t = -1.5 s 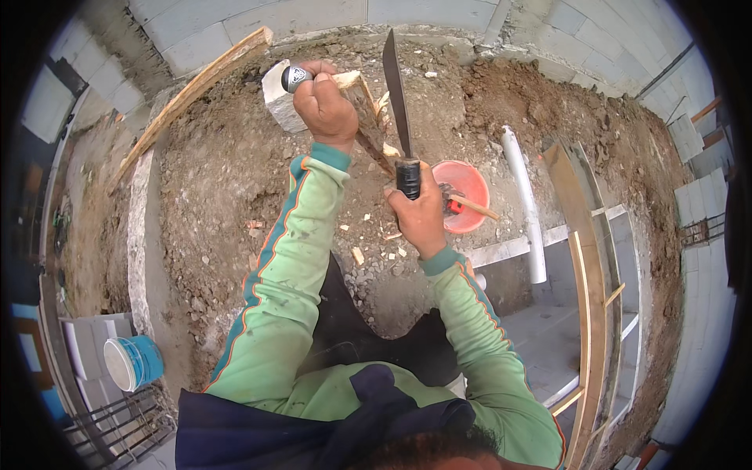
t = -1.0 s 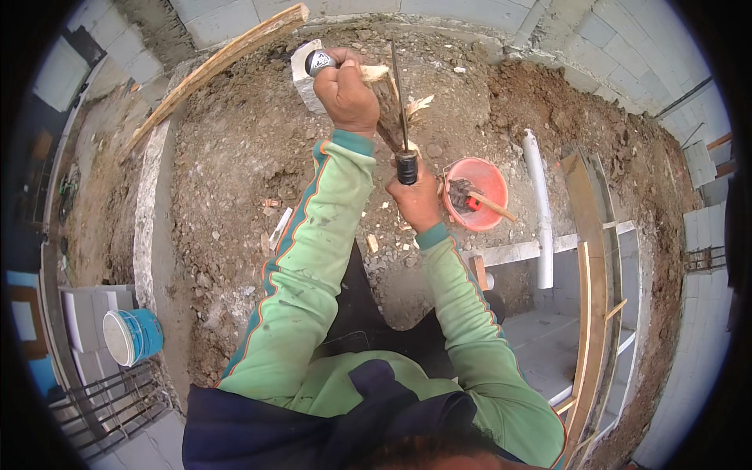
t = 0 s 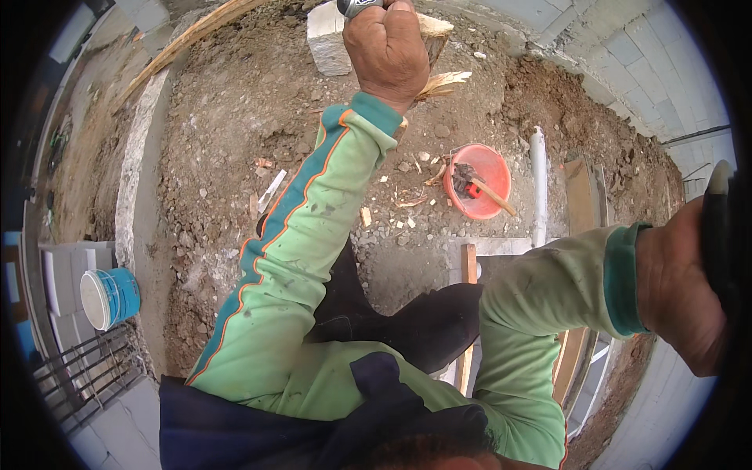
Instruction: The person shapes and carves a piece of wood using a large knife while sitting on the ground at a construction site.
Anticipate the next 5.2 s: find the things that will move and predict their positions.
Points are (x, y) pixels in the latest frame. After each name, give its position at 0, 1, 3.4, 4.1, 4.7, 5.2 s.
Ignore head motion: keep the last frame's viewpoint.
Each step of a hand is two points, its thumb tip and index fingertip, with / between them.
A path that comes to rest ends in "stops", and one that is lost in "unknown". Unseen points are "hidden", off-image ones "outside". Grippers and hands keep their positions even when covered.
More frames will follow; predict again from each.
machete with black handle: (719, 217) (491, 99) (378, 206) stops
tapered wooden plank: (428, 56) (420, 58) hidden (337, 100) (333, 71) (405, 70)
bunch of short wood shavings: hidden hidden (418, 198) (421, 218) hidden hidden
left hand: (406, 12)/(418, 17) (390, 4)/(404, 14) unknown
right hand: (638, 175)/(678, 154) (470, 143)/(485, 125) (411, 210)/(418, 202) (411, 213)/(425, 217) (375, 159)/(348, 160) (443, 63)/(443, 59)

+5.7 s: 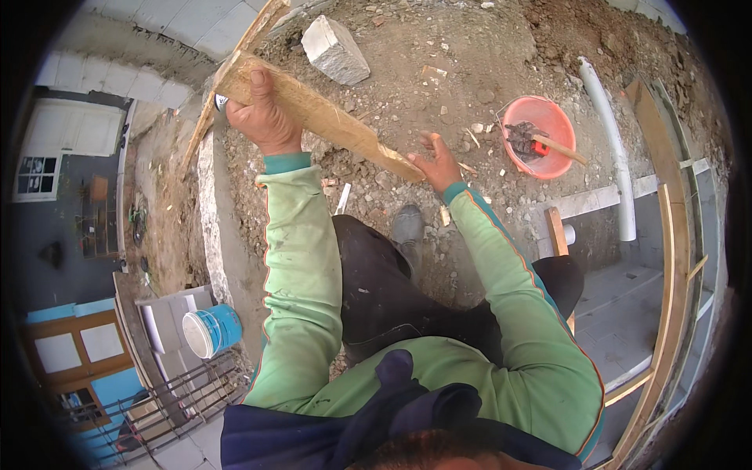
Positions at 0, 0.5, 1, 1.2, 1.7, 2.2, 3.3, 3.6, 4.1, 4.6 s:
machete with black handle: (440, 196) (439, 198) (469, 165) (507, 98) (435, 79) (417, 77) (430, 93) (446, 83) (417, 95) (392, 105)
tapered wooden plank: (323, 120) (333, 104) (364, 90) (390, 75) (386, 63) (393, 71) (391, 74) (414, 65) (418, 79) (353, 90)
left hand: (256, 75)/(256, 69) (215, 86)/(222, 70) (294, 53)/(294, 48) (354, 50)/(335, 43) (374, 53)/(353, 45) (384, 53)/(366, 42) (393, 57)/(370, 26) (416, 39)/(381, 15) (405, 33)/(386, 16) (300, 36)/(298, 32)
right hand: (409, 158)/(422, 132) (449, 233)/(457, 223) (461, 227)/(477, 202) (492, 174)/(511, 137) (426, 138)/(422, 122) (427, 117)/(438, 94) (408, 157)/(415, 137) (412, 130)/(425, 118) unknown

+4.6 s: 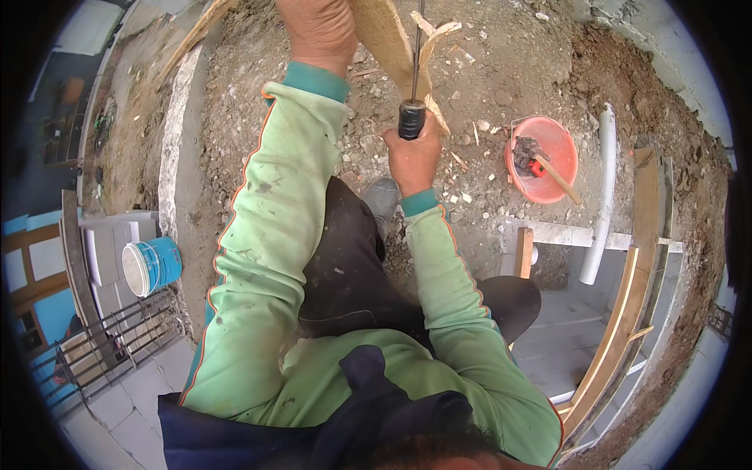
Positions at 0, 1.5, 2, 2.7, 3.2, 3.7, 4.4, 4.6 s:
machete with black handle: (416, 73) hidden (437, 77) (423, 72) (706, 182) (447, 98) (449, 92) (460, 74)
tapered wooden plank: (391, 41) (462, 87) (418, 44) (424, 51) (445, 82) (412, 55) (419, 40) (404, 69)

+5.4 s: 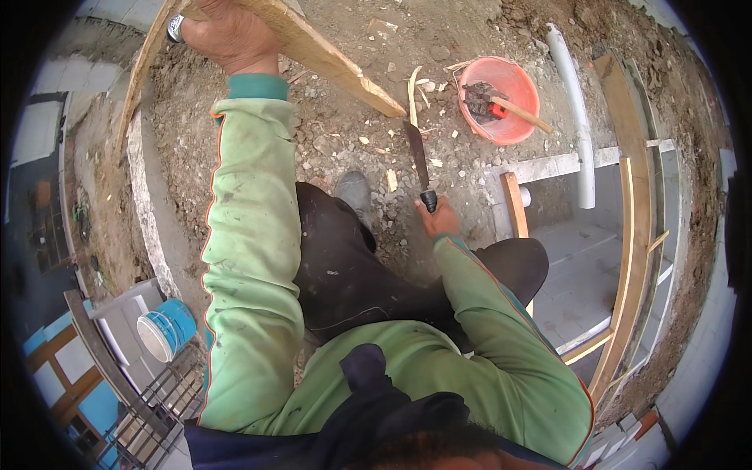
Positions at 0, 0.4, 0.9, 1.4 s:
machete with black handle: (421, 166) (396, 177) stops
tapered wooden plank: (320, 56) (314, 41) hidden hidden
long curved wood strip: (412, 94) (401, 82) (402, 129) hidden
right hand: (419, 201)/(435, 205) (409, 128)/(423, 122) (435, 164)/(442, 155) (353, 194)/(359, 175)

